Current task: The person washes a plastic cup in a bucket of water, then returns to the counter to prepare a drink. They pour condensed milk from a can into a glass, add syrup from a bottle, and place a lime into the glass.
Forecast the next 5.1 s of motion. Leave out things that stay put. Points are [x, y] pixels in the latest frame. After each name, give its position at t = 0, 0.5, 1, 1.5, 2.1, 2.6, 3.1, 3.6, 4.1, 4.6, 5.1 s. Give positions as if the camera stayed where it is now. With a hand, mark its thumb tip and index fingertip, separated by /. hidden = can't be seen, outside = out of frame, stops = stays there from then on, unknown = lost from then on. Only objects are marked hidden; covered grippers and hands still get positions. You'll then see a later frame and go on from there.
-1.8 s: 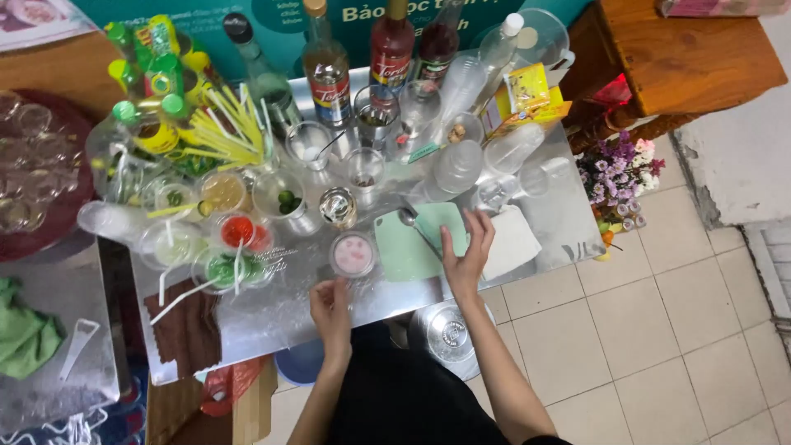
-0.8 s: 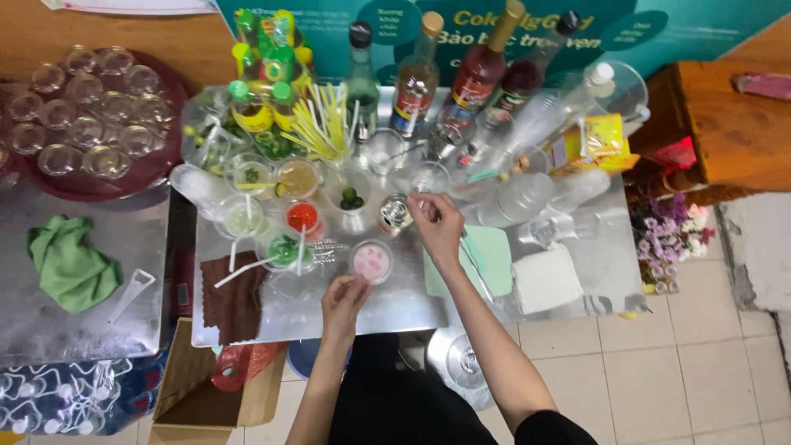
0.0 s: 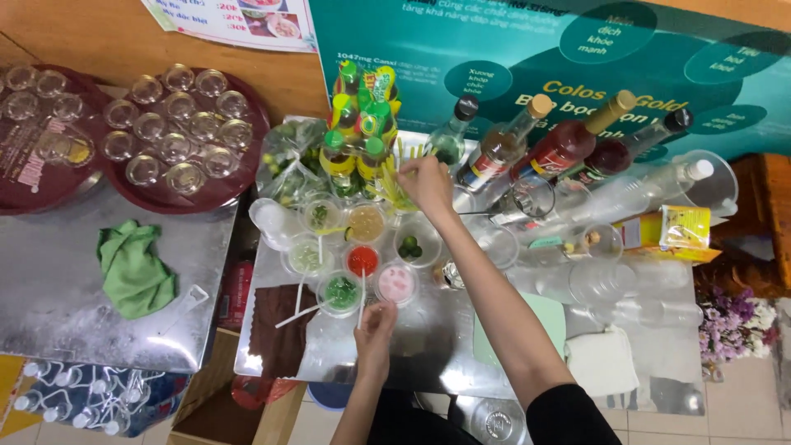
white drinking straw: [414, 158] [455, 178] [482, 284] [444, 304] [430, 298] [409, 313] [369, 296] [355, 289] [345, 293] stops
left hand: [392, 307]/[391, 306] [397, 306]/[395, 304] [404, 309]/[402, 305] [406, 306]/[404, 305] [404, 304]/[401, 301] [407, 310]/[405, 305] [395, 304]/[390, 301] [384, 303]/[383, 301] [385, 304]/[386, 304] [395, 315]/[394, 321] [419, 362]/[415, 366]
right hand: [395, 174]/[398, 174] [465, 180]/[467, 178] [507, 288]/[509, 286] [452, 306]/[458, 302] [434, 311]/[439, 304] [400, 312]/[405, 313] [413, 312]/[414, 303] [429, 258]/[431, 257] [446, 244]/[440, 243] [457, 250]/[454, 246] [513, 348]/[512, 336]

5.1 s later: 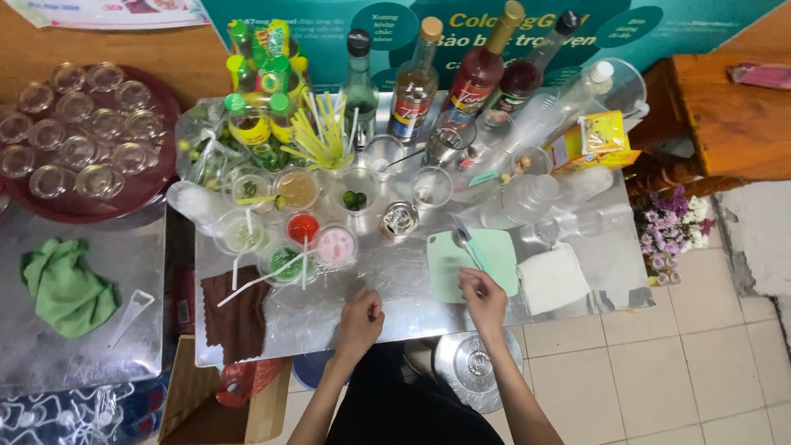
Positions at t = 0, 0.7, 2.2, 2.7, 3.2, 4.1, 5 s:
clear plastic shaker cup: [507, 206] [507, 206] [520, 221] [478, 285] [489, 301] [481, 311] [451, 406]
clear domed shaker lid: [533, 195] [533, 195] [540, 209] [507, 282] [539, 308] [564, 275] [550, 374]
left hand: [379, 314]/[374, 317] [420, 352]/[420, 319] [455, 308]/[462, 282] [502, 296]/[479, 239] [510, 337]/[502, 250] [509, 338]/[505, 269] outside/[470, 390]
right hand: [464, 280]/[462, 270] [514, 303]/[514, 296] [506, 216]/[569, 203] [465, 302]/[539, 255] [499, 331]/[551, 270] [623, 285]/[562, 256] [596, 384]/[534, 360]

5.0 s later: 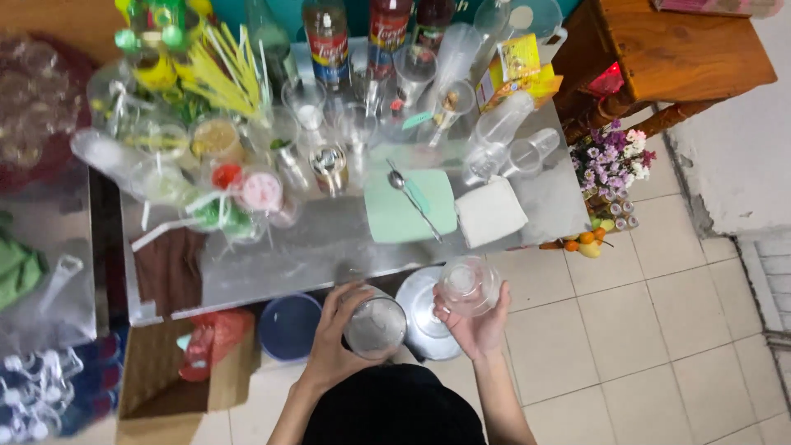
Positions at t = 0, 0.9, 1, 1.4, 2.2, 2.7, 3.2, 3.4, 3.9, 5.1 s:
clear plastic shaker cup: [374, 326] outside [332, 443] [294, 392] [300, 342] [294, 338] [287, 344] [281, 342] [281, 333] [300, 330]
clear domed shaker lid: [468, 284] [410, 380] [390, 377] [341, 346] [316, 319] [312, 311] [316, 302] [314, 304] [316, 322] [308, 316]
left hand: [395, 351]/[375, 294] outside/[339, 417] outside/[315, 417] [315, 399]/[280, 379] [310, 355]/[291, 334] [300, 358]/[291, 333] [293, 356]/[277, 337] [290, 350]/[268, 333] [289, 340]/[264, 327] [309, 339]/[290, 319]
right hand: [505, 282]/[450, 272] [426, 368]/[396, 371] [404, 365]/[374, 378] [355, 335]/[330, 350] [318, 314]/[320, 309] [305, 313]/[312, 300] [320, 310]/[321, 300] [312, 313]/[312, 309] [320, 320]/[314, 309] [318, 318]/[310, 302]

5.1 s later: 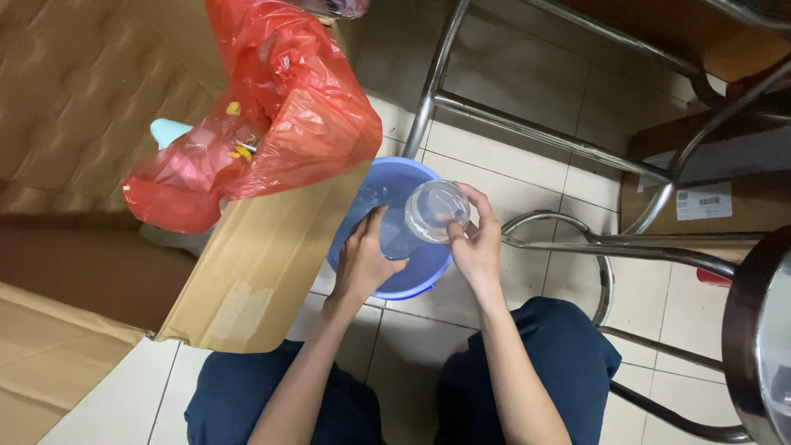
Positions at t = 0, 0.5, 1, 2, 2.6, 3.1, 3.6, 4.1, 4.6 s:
clear plastic shaker cup: [395, 235] [399, 232] [405, 228] [391, 227] [396, 247] [396, 254] [396, 252] [393, 247] [384, 244]
clear domed shaker lid: [438, 210] [447, 201] [457, 198] [456, 208] [445, 203] [453, 202] [452, 200] [422, 228] [431, 231]
left hand: [405, 261]/[386, 204] [408, 259]/[386, 206] [417, 257]/[395, 203] [410, 238]/[377, 192] [414, 233]/[388, 207] [411, 213]/[387, 223] [394, 209]/[397, 228] [396, 214]/[406, 219] [397, 211]/[388, 219]
right hand: [457, 225]/[459, 184] [469, 220]/[474, 170] [471, 215]/[484, 179] [465, 229]/[484, 197] [453, 222]/[467, 185] [459, 226]/[478, 184] [442, 223]/[479, 184] [421, 263]/[430, 213] [428, 238]/[431, 218]

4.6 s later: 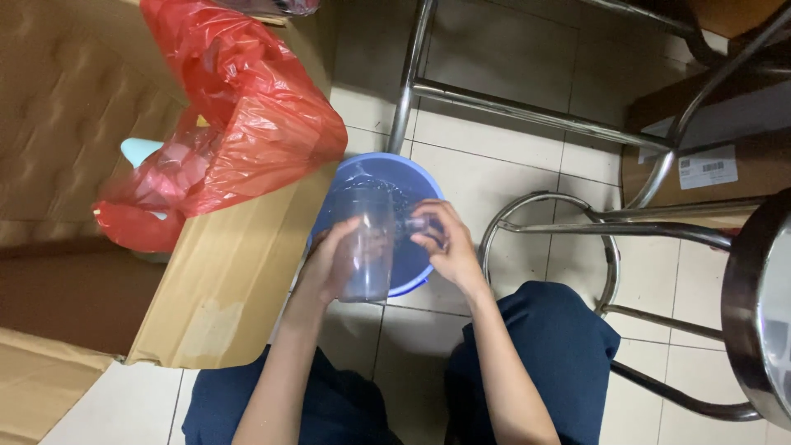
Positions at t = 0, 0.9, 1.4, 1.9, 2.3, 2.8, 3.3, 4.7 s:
clear plastic shaker cup: [365, 245] [360, 237] [354, 235] [363, 234] [370, 226] stops
clear domed shaker lid: [414, 226] [392, 229] [396, 211] [394, 197] [431, 179] [441, 177] [451, 174] [418, 212]
left hand: [372, 210]/[368, 219] [348, 199]/[373, 214] [348, 195]/[368, 209] [348, 196]/[362, 209] [378, 199]/[330, 195] [382, 230]/[357, 197] [388, 240]/[370, 194] [389, 251]/[385, 202]
right hand: [412, 234]/[412, 213] [379, 269]/[395, 213] [385, 219]/[401, 201] [395, 218]/[389, 184] [430, 188]/[441, 154] [446, 181]/[455, 149] [458, 175]/[462, 148] [416, 224]/[416, 190]

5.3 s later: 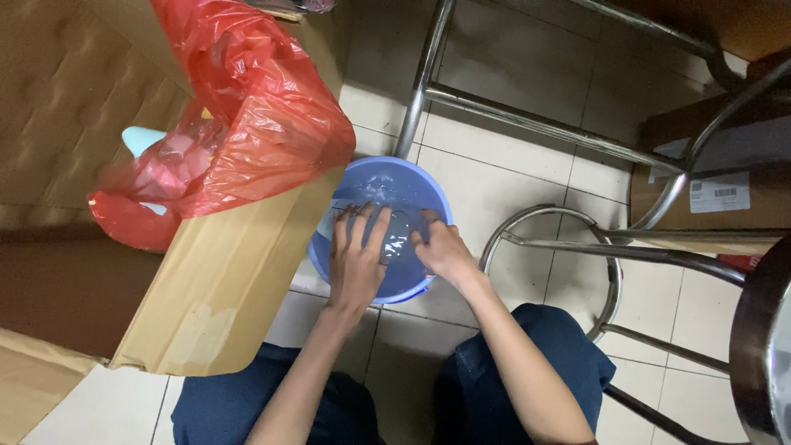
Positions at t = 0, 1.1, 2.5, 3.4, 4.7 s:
clear plastic shaker cup: [367, 230] [362, 221] [363, 213] [358, 228] [386, 240]
left hand: [383, 260]/[388, 212] [374, 247]/[394, 214] [386, 242]/[406, 212] [384, 241]/[399, 207] [406, 261]/[374, 205]
right hand: [403, 238]/[415, 224] [402, 246]/[406, 206] [403, 243]/[407, 202] [403, 243]/[411, 205] [405, 229]/[408, 188]

